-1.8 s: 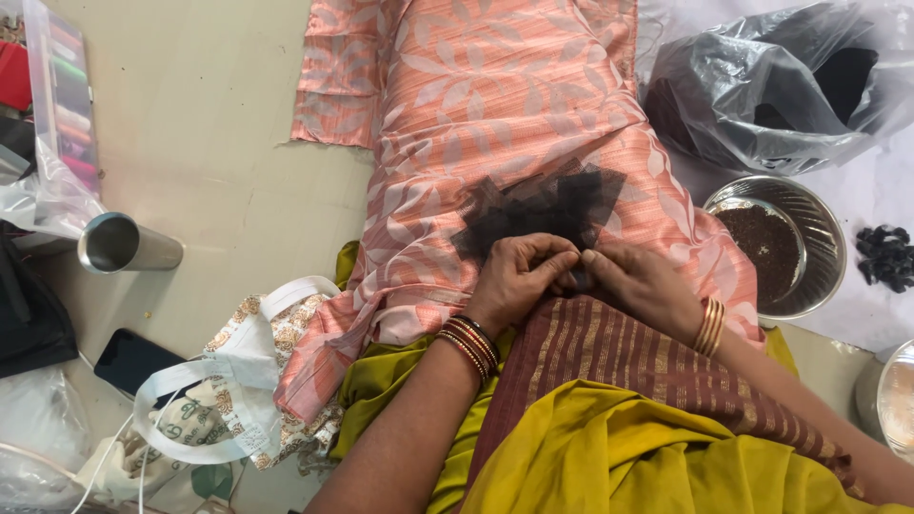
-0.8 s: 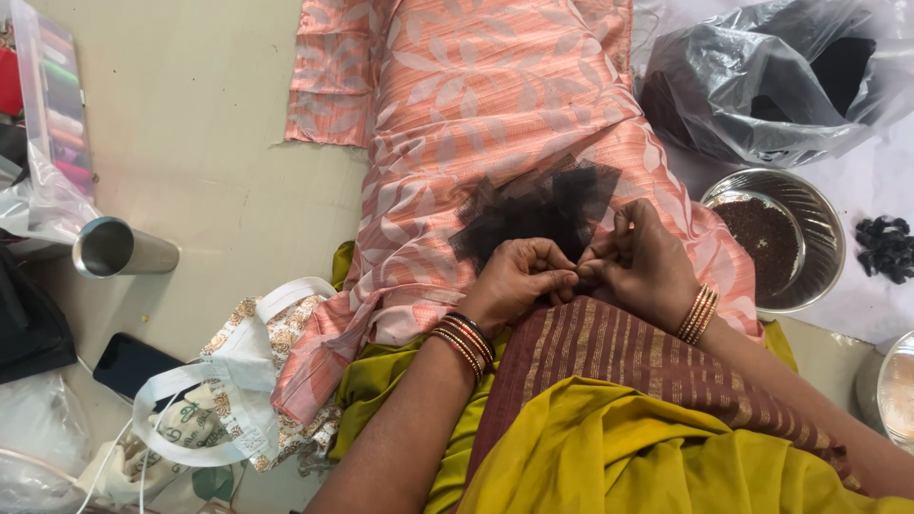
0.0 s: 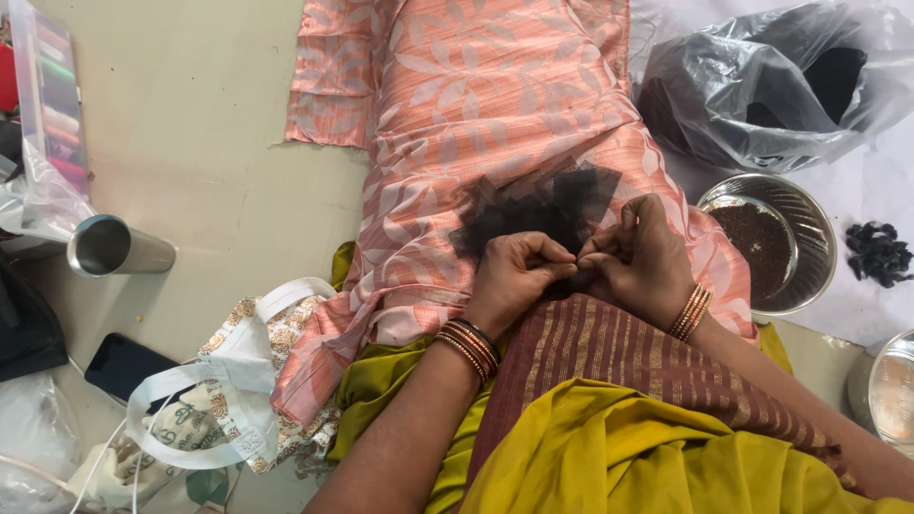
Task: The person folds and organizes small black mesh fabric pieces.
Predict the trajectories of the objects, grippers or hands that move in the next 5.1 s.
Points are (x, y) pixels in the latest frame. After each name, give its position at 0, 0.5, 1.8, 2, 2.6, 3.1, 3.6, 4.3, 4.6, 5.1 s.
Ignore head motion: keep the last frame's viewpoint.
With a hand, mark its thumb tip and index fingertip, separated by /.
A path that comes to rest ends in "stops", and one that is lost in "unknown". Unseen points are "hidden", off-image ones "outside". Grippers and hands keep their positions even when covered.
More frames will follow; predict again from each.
small black mesh piece: (578, 276) (577, 280) (877, 290) (870, 285) hidden hidden hidden hidden hidden hidden
left hand: (573, 270)/(569, 266) (577, 266)/(570, 270) (571, 257)/(559, 233) (568, 250)/(556, 227) (495, 209)/(518, 199) (453, 213)/(497, 189) stops
right hand: (591, 256)/(623, 228) (594, 256)/(622, 232) (873, 292)/(907, 289) (878, 296)/(891, 286) (719, 228)/(716, 209) (530, 272)/(502, 222) (566, 218)/(561, 217) (528, 251)/(528, 235) (522, 261)/(514, 201) (528, 248)/(508, 218)

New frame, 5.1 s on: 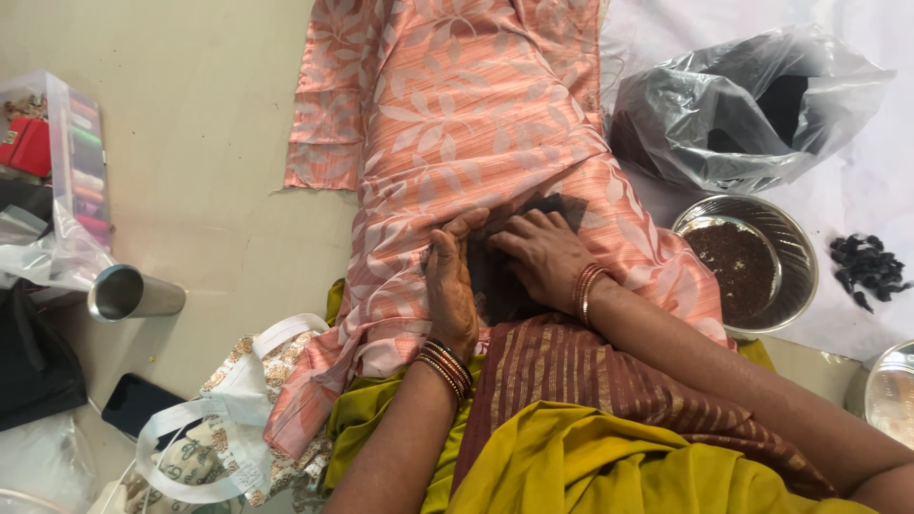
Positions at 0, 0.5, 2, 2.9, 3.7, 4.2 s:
small black mesh piece: (496, 257) (505, 234) (523, 269) (527, 277) stops
left hand: (431, 237)/(478, 216) (504, 249)/(507, 219) (517, 266)/(538, 257) (531, 285)/(550, 275) stops
right hand: (512, 269)/(491, 242) (526, 240)/(532, 222) (725, 272)/(725, 262) (547, 278)/(532, 264) (559, 278)/(536, 262) (550, 278)/(532, 263)

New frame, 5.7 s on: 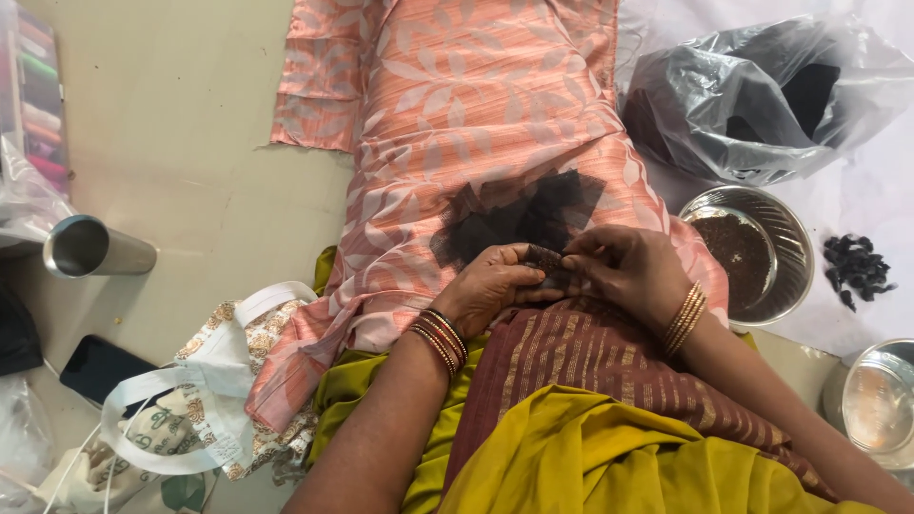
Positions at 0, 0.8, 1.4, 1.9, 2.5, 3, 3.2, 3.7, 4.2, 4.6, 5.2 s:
left hand: (542, 272)/(560, 262) (539, 264)/(559, 260) (535, 264)/(557, 261) (531, 258)/(552, 257) (535, 260)/(548, 256) (539, 268)/(541, 261) (545, 268)/(547, 259) (539, 262)/(537, 251) (541, 266)/(543, 264) stops

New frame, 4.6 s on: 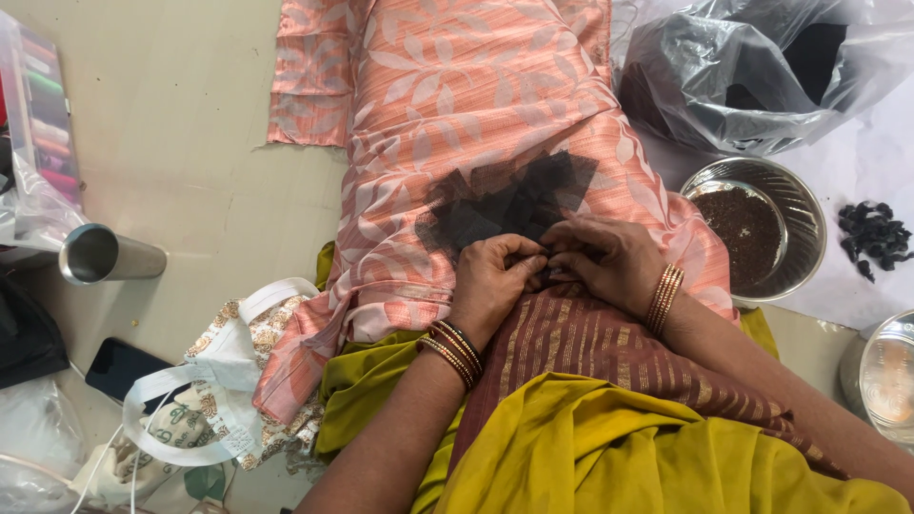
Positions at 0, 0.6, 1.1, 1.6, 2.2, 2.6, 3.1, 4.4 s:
left hand: (544, 259)/(545, 255) (541, 270)/(544, 253) (541, 264)/(540, 251) (541, 264)/(541, 255) (548, 276)/(547, 267) (538, 267)/(537, 261) (545, 271)/(529, 248) (535, 250)/(514, 237)
right hand: (559, 257)/(550, 233) (560, 248)/(563, 237) (563, 260)/(552, 252) (565, 270)/(539, 249) (562, 273)/(560, 263) (571, 275)/(545, 252) (571, 296)/(556, 258) (564, 261)/(555, 226)

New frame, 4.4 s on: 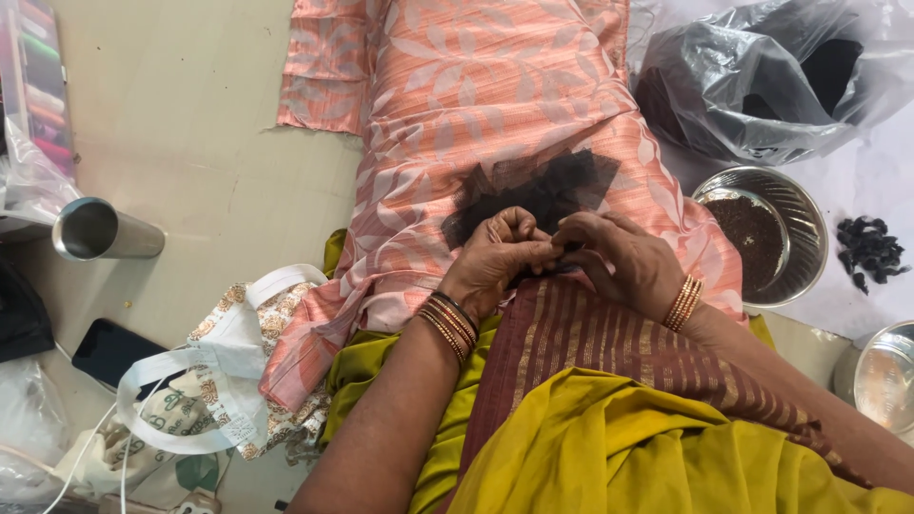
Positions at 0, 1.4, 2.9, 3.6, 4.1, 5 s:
left hand: (549, 246)/(527, 231) (556, 242)/(537, 227) (560, 247)/(537, 223) (575, 264)/(547, 256) (569, 249)/(567, 254) (563, 240)/(566, 244)
right hand: (578, 258)/(572, 222) (587, 249)/(597, 209) (576, 259)/(565, 195) (583, 258)/(557, 241) (580, 255)/(581, 206) (575, 256)/(575, 218)

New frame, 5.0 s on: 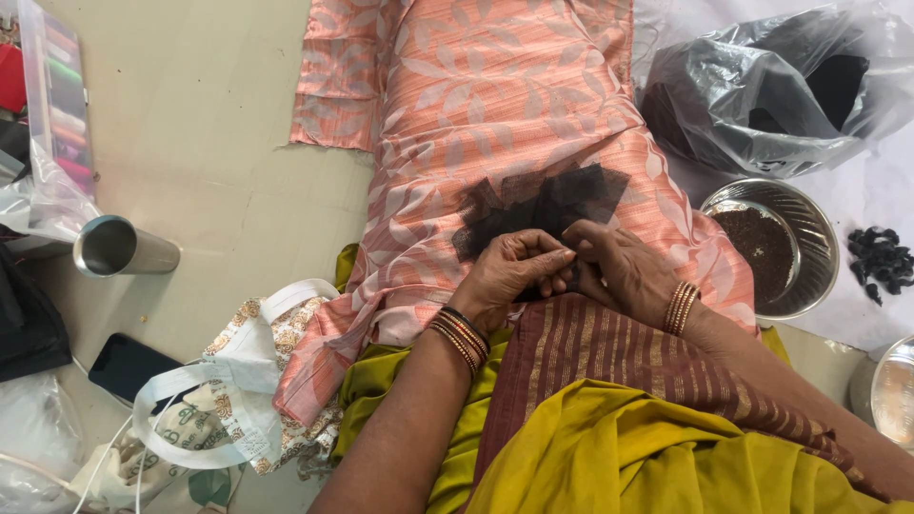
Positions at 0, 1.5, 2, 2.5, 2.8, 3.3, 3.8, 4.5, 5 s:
small black mesh piece: (574, 273) (569, 270) (579, 274) (579, 270) (573, 265) (578, 275) (580, 275) (589, 263) (859, 259)
left hand: (564, 253)/(567, 257) (556, 239)/(560, 245) (566, 254)/(569, 257) (573, 256)/(573, 254) (559, 240)/(563, 244) (568, 259)/(563, 256) (572, 264)/(569, 259) (575, 269)/(581, 252) (504, 231)/(524, 218)
right hand: (577, 268)/(576, 231) (580, 258)/(591, 206) (589, 256)/(614, 206) (592, 248)/(613, 218) (596, 246)/(612, 197) (589, 251)/(615, 210) (597, 254)/(618, 221) (602, 258)/(626, 227) (839, 260)/(889, 260)

